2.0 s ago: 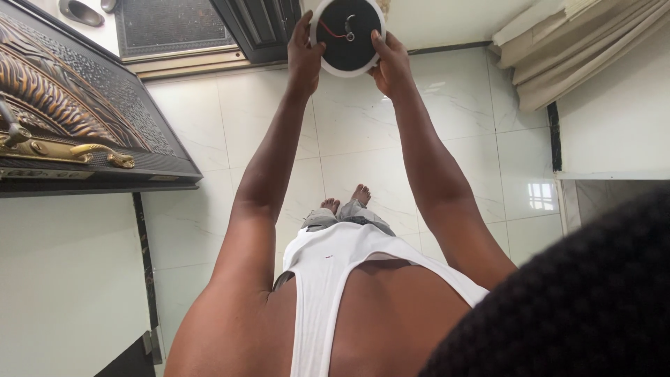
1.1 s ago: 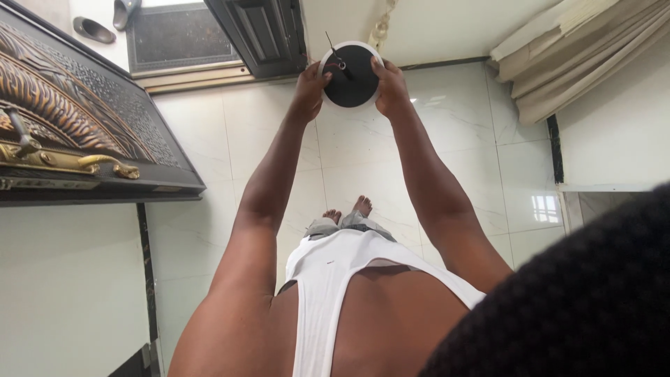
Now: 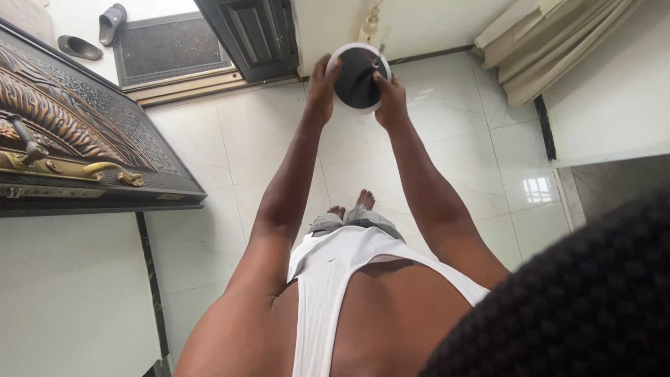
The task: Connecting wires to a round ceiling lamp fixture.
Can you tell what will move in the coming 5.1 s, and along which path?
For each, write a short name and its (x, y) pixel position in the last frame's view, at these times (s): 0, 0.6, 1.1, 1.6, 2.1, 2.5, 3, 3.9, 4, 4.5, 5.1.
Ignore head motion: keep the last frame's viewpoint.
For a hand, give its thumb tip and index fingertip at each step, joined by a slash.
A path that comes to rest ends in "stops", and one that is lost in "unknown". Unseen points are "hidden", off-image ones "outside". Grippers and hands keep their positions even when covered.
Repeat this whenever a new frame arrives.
round black and white ceiling lamp fixture with wires: (358, 79) (359, 92) (404, 146) (485, 322) outside outside outside outside outside outside outside
left hand: (344, 64)/(338, 54) (340, 84)/(332, 68) (389, 134)/(391, 112) (514, 326)/(527, 324) outside outside outside outside outside outside outside
right hand: (377, 73)/(376, 67) (379, 82)/(382, 77) (431, 148)/(433, 142) (497, 340)/(496, 330) outside outside outside outside outside outside outside

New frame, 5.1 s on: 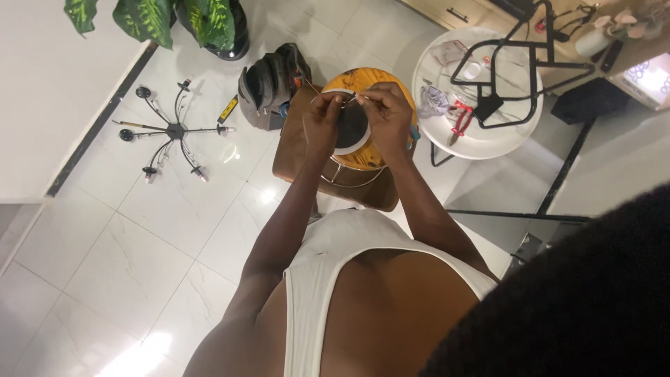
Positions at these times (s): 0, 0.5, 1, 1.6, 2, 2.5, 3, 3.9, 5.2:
right hand: (360, 100)/(360, 94) (370, 86)/(370, 79) (359, 87)/(361, 73) (341, 96)/(344, 94) (345, 90)/(346, 90) (347, 84)/(345, 85) (347, 85)/(343, 83) (343, 93)/(342, 87) (350, 101)/(350, 99)

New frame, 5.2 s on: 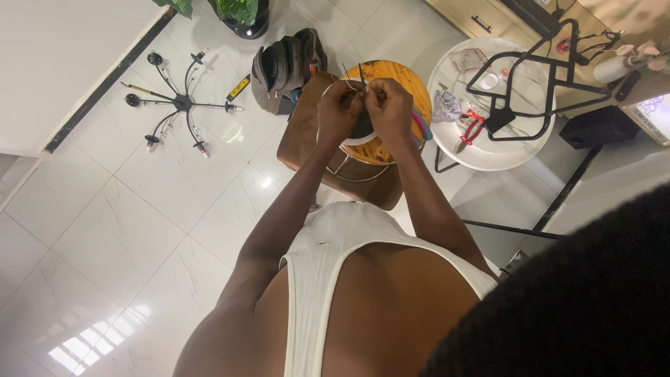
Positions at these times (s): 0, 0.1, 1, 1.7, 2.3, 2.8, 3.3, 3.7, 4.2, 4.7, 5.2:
round black and white ceiling lamp fixture with wires: (353, 114) (353, 114) (357, 114) (359, 111) (359, 112) (363, 114) (367, 115) (369, 113) (360, 117) (357, 124) (352, 124)
left hand: (359, 94)/(358, 86) (361, 94)/(359, 87) (364, 91)/(362, 88) (360, 89)/(361, 86) (360, 91)/(364, 83) (356, 92)/(360, 85) (367, 97)/(370, 89) (366, 93)/(371, 85) (369, 95)/(369, 90) (379, 102)/(379, 99) (369, 106)/(369, 104)
right hand: (370, 91)/(371, 88) (370, 91)/(371, 88) (413, 38)/(413, 40) (370, 189)/(370, 188) (367, 82)/(369, 81) (378, 88)/(377, 86) (375, 90)/(375, 88) (376, 85)/(376, 83) (376, 93)/(376, 89) (380, 97)/(383, 89) (402, 87)/(407, 88)

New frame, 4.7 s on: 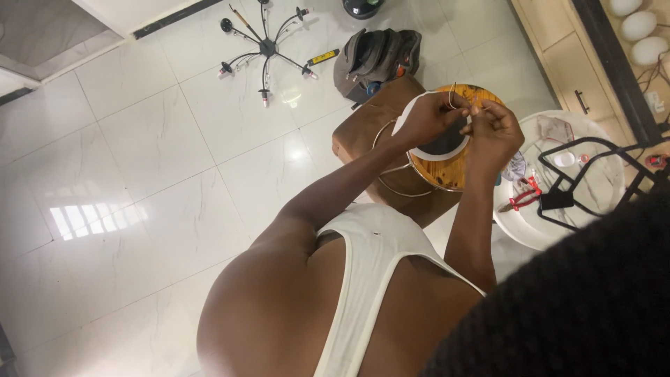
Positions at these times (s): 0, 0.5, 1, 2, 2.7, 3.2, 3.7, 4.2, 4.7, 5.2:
round black and white ceiling lamp fixture with wires: (434, 126) (426, 123) (421, 123) (425, 122) (431, 121) (444, 125) (428, 128) (415, 119) (418, 127) (415, 117)
left hand: (467, 111)/(467, 108) (452, 111)/(452, 109) (437, 104)/(437, 104) (445, 107)/(446, 105) (444, 105)/(444, 102) (456, 105)/(457, 101) (436, 108)/(437, 102) (434, 100)/(434, 97) (447, 113)/(448, 111) (448, 108)/(449, 106)
right hand: (473, 107)/(479, 100) (498, 105)/(502, 108) (449, 105)/(455, 98) (456, 104)/(459, 99) (481, 158)/(481, 153) outside (416, 230)/(415, 219) (431, 195)/(428, 194) (456, 111)/(459, 107) (454, 107)/(462, 106)

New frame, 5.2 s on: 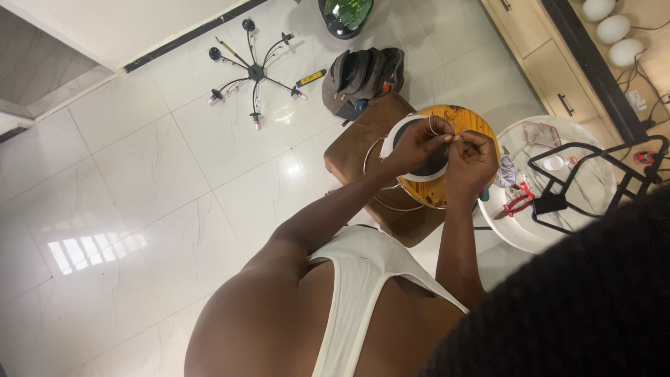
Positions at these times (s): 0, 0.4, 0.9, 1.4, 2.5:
round black and white ceiling lamp fixture with wires: (419, 148) (417, 135) (419, 128) (441, 129) (377, 93)
left hand: (450, 137)/(451, 135) (446, 130)/(446, 128) (443, 116)/(442, 125) (460, 104)/(457, 117) (373, 30)/(377, 46)
right hand: (456, 136)/(464, 136) (450, 125)/(460, 124) (456, 125)/(460, 121) (503, 164)/(505, 162) (493, 113)/(488, 108)

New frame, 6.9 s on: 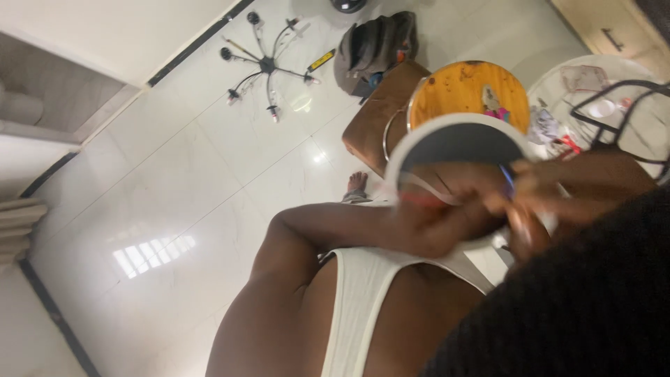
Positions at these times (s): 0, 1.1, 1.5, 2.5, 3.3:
round black and white ceiling lamp fixture with wires: (461, 173) (387, 141) (392, 137) (402, 140) (409, 136)
left hand: (490, 218)/(505, 220) (435, 109)/(439, 111) (447, 109)/(442, 102) (459, 111)/(455, 109) (468, 113)/(467, 108)
right hand: (583, 210)/(607, 179) (458, 105)/(461, 101) (460, 101)/(454, 109) (467, 105)/(474, 101) (484, 103)/(475, 108)

